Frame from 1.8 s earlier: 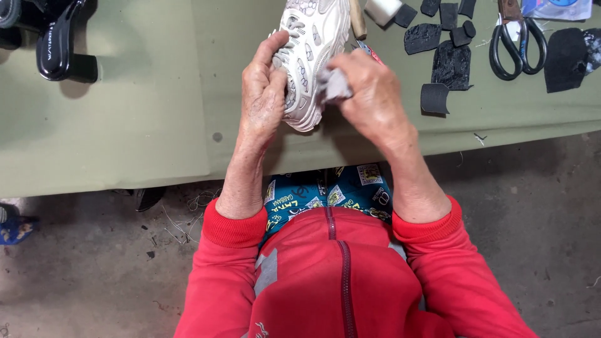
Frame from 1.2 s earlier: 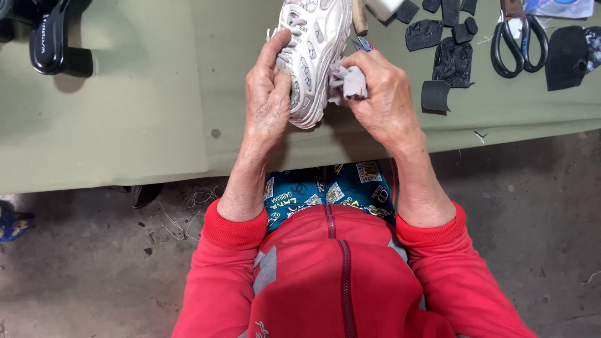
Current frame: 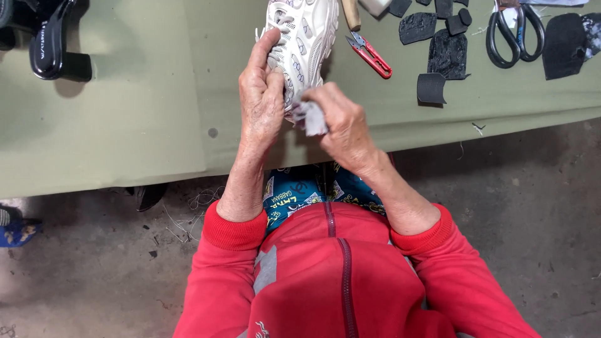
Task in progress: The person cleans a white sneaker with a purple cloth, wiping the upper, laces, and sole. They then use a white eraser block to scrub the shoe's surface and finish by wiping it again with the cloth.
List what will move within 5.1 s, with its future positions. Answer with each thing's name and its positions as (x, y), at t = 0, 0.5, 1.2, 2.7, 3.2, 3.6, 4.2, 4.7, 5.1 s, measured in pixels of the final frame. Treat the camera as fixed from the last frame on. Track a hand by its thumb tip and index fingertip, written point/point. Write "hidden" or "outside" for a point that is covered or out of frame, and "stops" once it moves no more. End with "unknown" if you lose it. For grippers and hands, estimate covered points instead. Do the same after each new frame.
white sneaker: (300, 47) (300, 37) (302, 40) (301, 43) (302, 44) (300, 44) (296, 41) (301, 33) (286, 33)
purple cloth: (309, 116) (362, 65) (349, 58) (339, 68) (362, 68) (329, 94) (343, 89) (331, 102) (338, 94)
left hand: (273, 77)/(280, 32) (274, 86)/(276, 41) (281, 88)/(278, 49) (281, 92)/(276, 51) (282, 92)/(275, 51) (280, 90)/(273, 49) (277, 82)/(274, 42) (288, 58)/(287, 21) (286, 57)/(272, 16)
right hand: (306, 108)/(303, 100) (354, 65)/(360, 54) (339, 52)/(344, 38) (332, 72)/(340, 63) (350, 69)/(360, 59) (327, 93)/(330, 83) (334, 97)/(342, 80) (327, 93)/(325, 84) (327, 97)/(335, 79)

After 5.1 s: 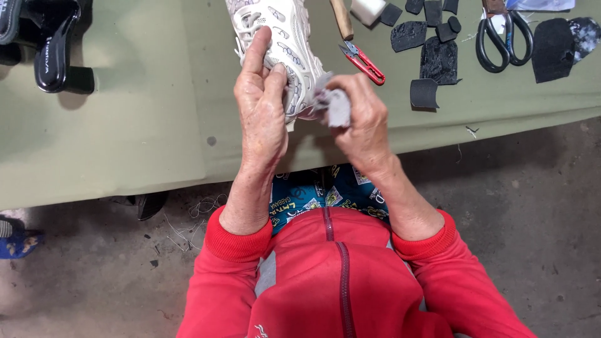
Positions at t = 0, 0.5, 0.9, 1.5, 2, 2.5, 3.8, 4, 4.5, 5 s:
white sneaker: (280, 45) (269, 46) (260, 41) (276, 58) (281, 86) (293, 100) (299, 101) (302, 101) (274, 74) (254, 64)
purple cloth: (332, 102) (341, 99) (331, 105) (346, 68) (355, 51) (359, 48) (366, 87) (370, 86) (399, 77) (354, 72)
left hand: (281, 68)/(266, 30) (276, 63)/(248, 30) (270, 63)/(240, 34) (265, 107)/(278, 87) (278, 127)/(292, 109) (295, 137)/(308, 122) (287, 110)/(289, 116) (275, 99)/(284, 112) (272, 90)/(268, 90) (263, 84)/(258, 85)
right hand: (321, 105)/(328, 88) (339, 101)/(341, 86) (328, 108)/(329, 92) (336, 77)/(342, 56) (349, 57)/(349, 37) (357, 57)/(354, 28) (351, 93)/(356, 70) (355, 92)/(361, 70) (388, 81)/(401, 53) (340, 76)/(346, 50)

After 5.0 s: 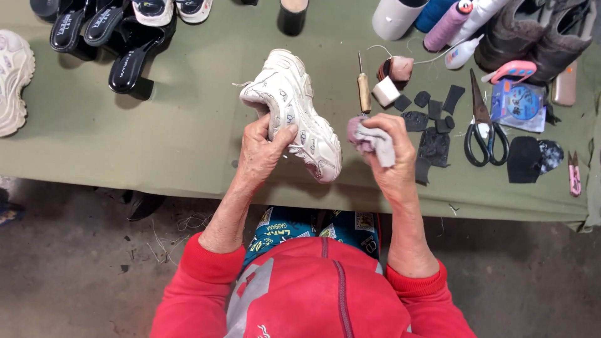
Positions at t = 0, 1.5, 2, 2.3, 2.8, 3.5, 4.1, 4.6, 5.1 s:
white sneaker: (293, 113) (312, 138) (311, 140) (317, 133) (306, 131) (307, 136) (302, 145) (314, 161) (294, 100)
purple cloth: (370, 139) (360, 136) (382, 126) (356, 134) (366, 135) (365, 126) (358, 138) (340, 139) (365, 128)
left hand: (296, 129)/(291, 128) (315, 164)/(302, 170) (315, 164)/(301, 167) (322, 167)/(310, 167) (308, 163)/(300, 161) (304, 160)/(294, 168) (305, 169)/(299, 171) (316, 186)/(312, 186) (289, 126)/(276, 127)
right hand: (359, 139)/(368, 122) (353, 137)/(360, 121) (373, 125)/(380, 111) (347, 131)/(356, 116) (354, 136)/(360, 118) (363, 128)/(363, 115) (357, 138)/(354, 122) (349, 143)/(341, 134) (362, 130)/(361, 118)

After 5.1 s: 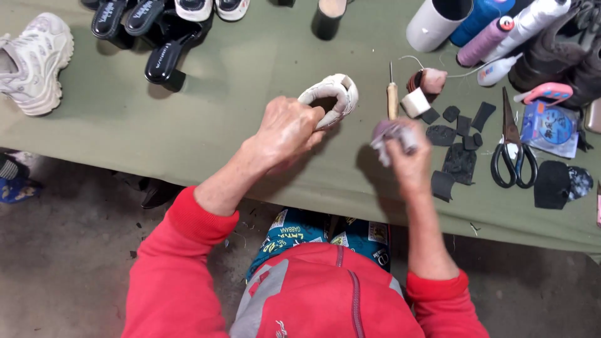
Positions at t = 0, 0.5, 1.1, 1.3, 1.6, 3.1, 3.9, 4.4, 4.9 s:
white sneaker: (324, 105) (283, 69) (284, 77) (284, 78) (299, 100) (312, 120) (318, 115) (315, 123) (313, 142)
purple cloth: (393, 139) (365, 155) (367, 156) (369, 157) (375, 161) (364, 178) (350, 165) stops
white eraser block: (415, 103) (415, 103) (415, 103) (415, 103) (415, 103) (415, 103) (415, 101) (405, 94) (358, 96)
left hand: (316, 131)/(304, 130) (292, 99)/(294, 90) (304, 100)/(263, 68) (293, 99)/(262, 71) (277, 109)/(274, 84) (291, 123)/(297, 101) (315, 127)/(307, 93) (290, 135)/(301, 100) (279, 158)/(289, 122)
right hand: (390, 140)/(391, 128) (365, 155)/(368, 144) (365, 158)/(369, 144) (365, 158)/(368, 145) (364, 156)/(370, 144) (345, 164)/(369, 131) (410, 115)/(429, 104) (405, 108)/(413, 86) (363, 102)/(368, 91)

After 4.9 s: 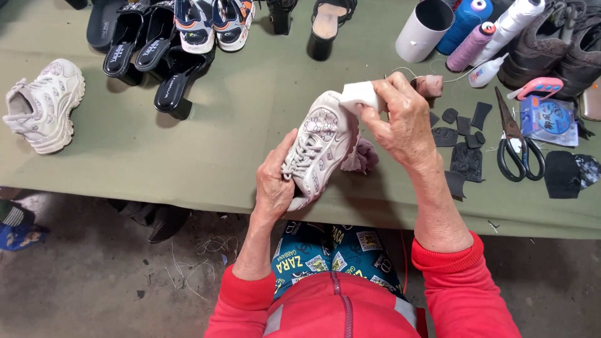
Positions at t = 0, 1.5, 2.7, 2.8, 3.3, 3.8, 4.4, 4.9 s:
white eraser block: (361, 98) (383, 121) (368, 130) (378, 127) (358, 135) (354, 139) (351, 148) (354, 151)
left hand: (289, 167)/(296, 129) (285, 178)/(292, 138) (287, 178)/(285, 138) stops
right hand: (366, 103)/(370, 91) (386, 125)/(384, 113) (374, 137)/(370, 123) (391, 139)/(381, 118) (370, 142)/(363, 126) (369, 149)/(359, 131) (364, 157)/(355, 137) (364, 157)/(355, 140)

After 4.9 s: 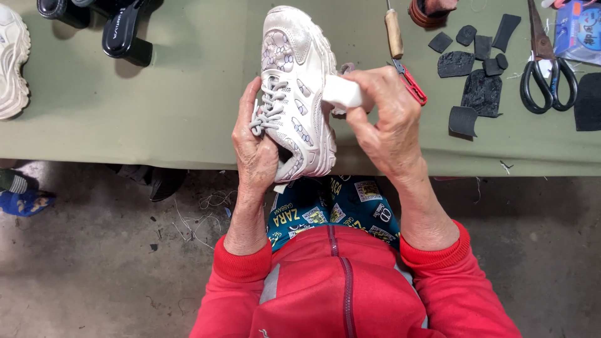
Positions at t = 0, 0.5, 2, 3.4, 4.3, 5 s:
white sneaker: (296, 92) (297, 92) (295, 87) (290, 86) (279, 81) (279, 79)
white eraser block: (343, 92) (375, 76) (338, 102) (349, 101) (351, 113) (363, 109)
left hand: (269, 126)/(257, 79) (274, 116)/(259, 78) (270, 111)/(257, 71) (264, 111)/(251, 67) (256, 98)/(235, 59) (255, 92)/(232, 55)
right hand: (356, 99)/(344, 78) (385, 91)/(380, 66) (342, 109)/(339, 94) (355, 105)/(349, 91) (346, 111)/(349, 103) (369, 114)/(367, 97)

